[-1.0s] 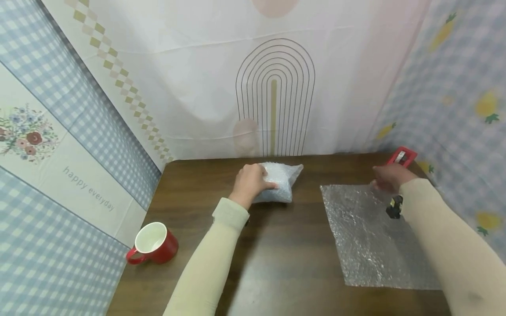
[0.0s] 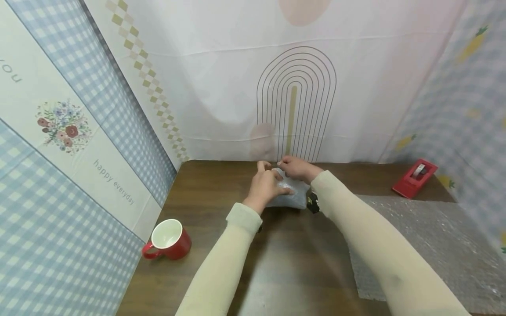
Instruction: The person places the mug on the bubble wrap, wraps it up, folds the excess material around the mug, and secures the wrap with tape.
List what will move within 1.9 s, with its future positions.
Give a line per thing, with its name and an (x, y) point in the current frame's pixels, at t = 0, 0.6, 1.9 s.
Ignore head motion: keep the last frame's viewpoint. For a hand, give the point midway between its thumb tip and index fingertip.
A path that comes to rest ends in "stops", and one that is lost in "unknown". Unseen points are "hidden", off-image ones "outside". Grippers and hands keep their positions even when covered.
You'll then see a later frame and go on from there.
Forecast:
right hand: (283, 166) (284, 172) (306, 188)

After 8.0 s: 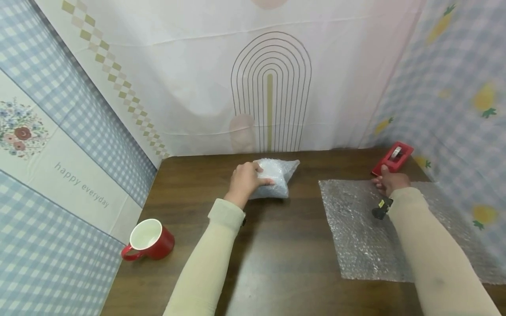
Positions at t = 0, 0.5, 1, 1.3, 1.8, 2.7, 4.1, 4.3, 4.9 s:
piece of clear tape: hidden hidden (373, 171) (346, 151) (280, 156) (271, 161) (272, 161) (274, 160) hidden
left hand: (270, 178) (270, 177) (270, 177) (270, 177) (267, 178) (272, 172) (277, 167) stops
right hand: (382, 171) (381, 176) (373, 170) (344, 152) (280, 158) (273, 162) (276, 166) stops

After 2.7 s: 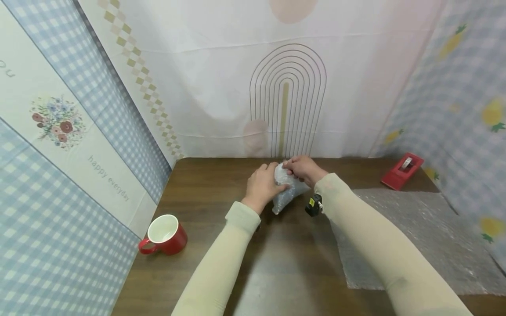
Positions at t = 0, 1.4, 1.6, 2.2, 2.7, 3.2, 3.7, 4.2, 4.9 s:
right hand: (285, 166) (289, 170) (288, 170) (288, 171) (291, 169) (296, 176) (296, 187) stops

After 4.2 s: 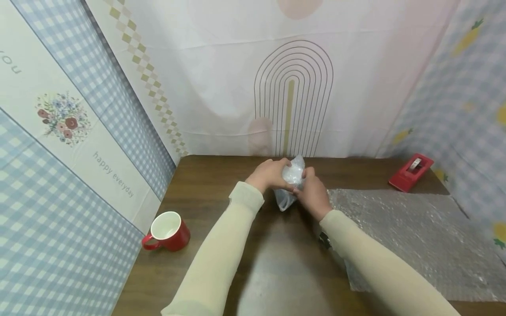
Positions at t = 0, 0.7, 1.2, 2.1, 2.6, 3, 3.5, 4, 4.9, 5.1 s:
bubble-wrapped bundle: (290, 182) (293, 182) (293, 185) (233, 177) (209, 176) (201, 174) (200, 173) (200, 173) (193, 174) (193, 174)
bubble wrap sheet: (416, 239) (416, 239) (416, 239) (416, 239) (416, 239) (416, 239) (413, 239) (404, 238) (367, 230) (359, 227)
left hand: (295, 176) (295, 176) (292, 175) (228, 170) (203, 166) (195, 160) (194, 159) (194, 159) (233, 165) (237, 168)
right hand: (299, 182) (302, 185) (316, 186) (307, 196) (321, 195) (341, 199) (408, 228) (401, 229) (366, 221) (358, 217)

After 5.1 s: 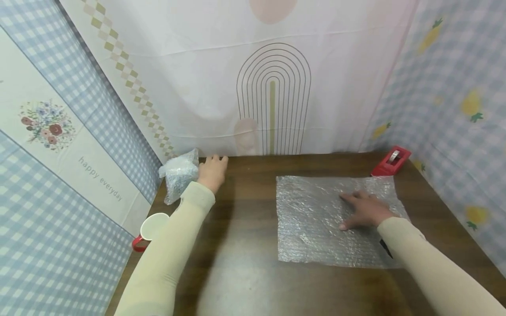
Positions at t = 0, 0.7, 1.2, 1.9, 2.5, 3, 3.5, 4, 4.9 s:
bubble wrap sheet: (342, 219) (315, 210) (300, 205) (296, 203) (289, 194) (285, 190) stops
left hand: (225, 168) (256, 185) (277, 207) (273, 207) (264, 198) (260, 192) (261, 191) (260, 194) (164, 216)
right hand: (343, 210) (318, 202) (303, 197) (308, 191) (342, 199) (357, 203) (337, 192) (321, 191) (320, 191)

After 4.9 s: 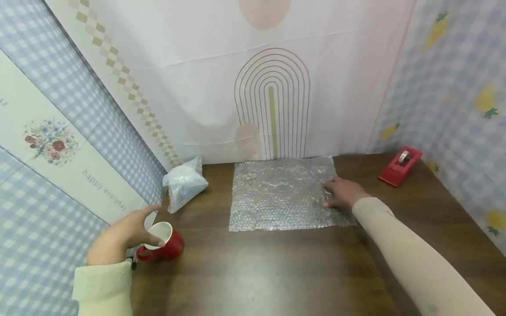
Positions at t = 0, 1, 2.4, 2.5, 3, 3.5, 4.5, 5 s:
red mug with white interior: (164, 241) (169, 239) (291, 180) stops
left hand: (166, 224) (175, 233) (295, 175) (296, 175) (293, 176) (289, 179) (290, 173) (291, 167)

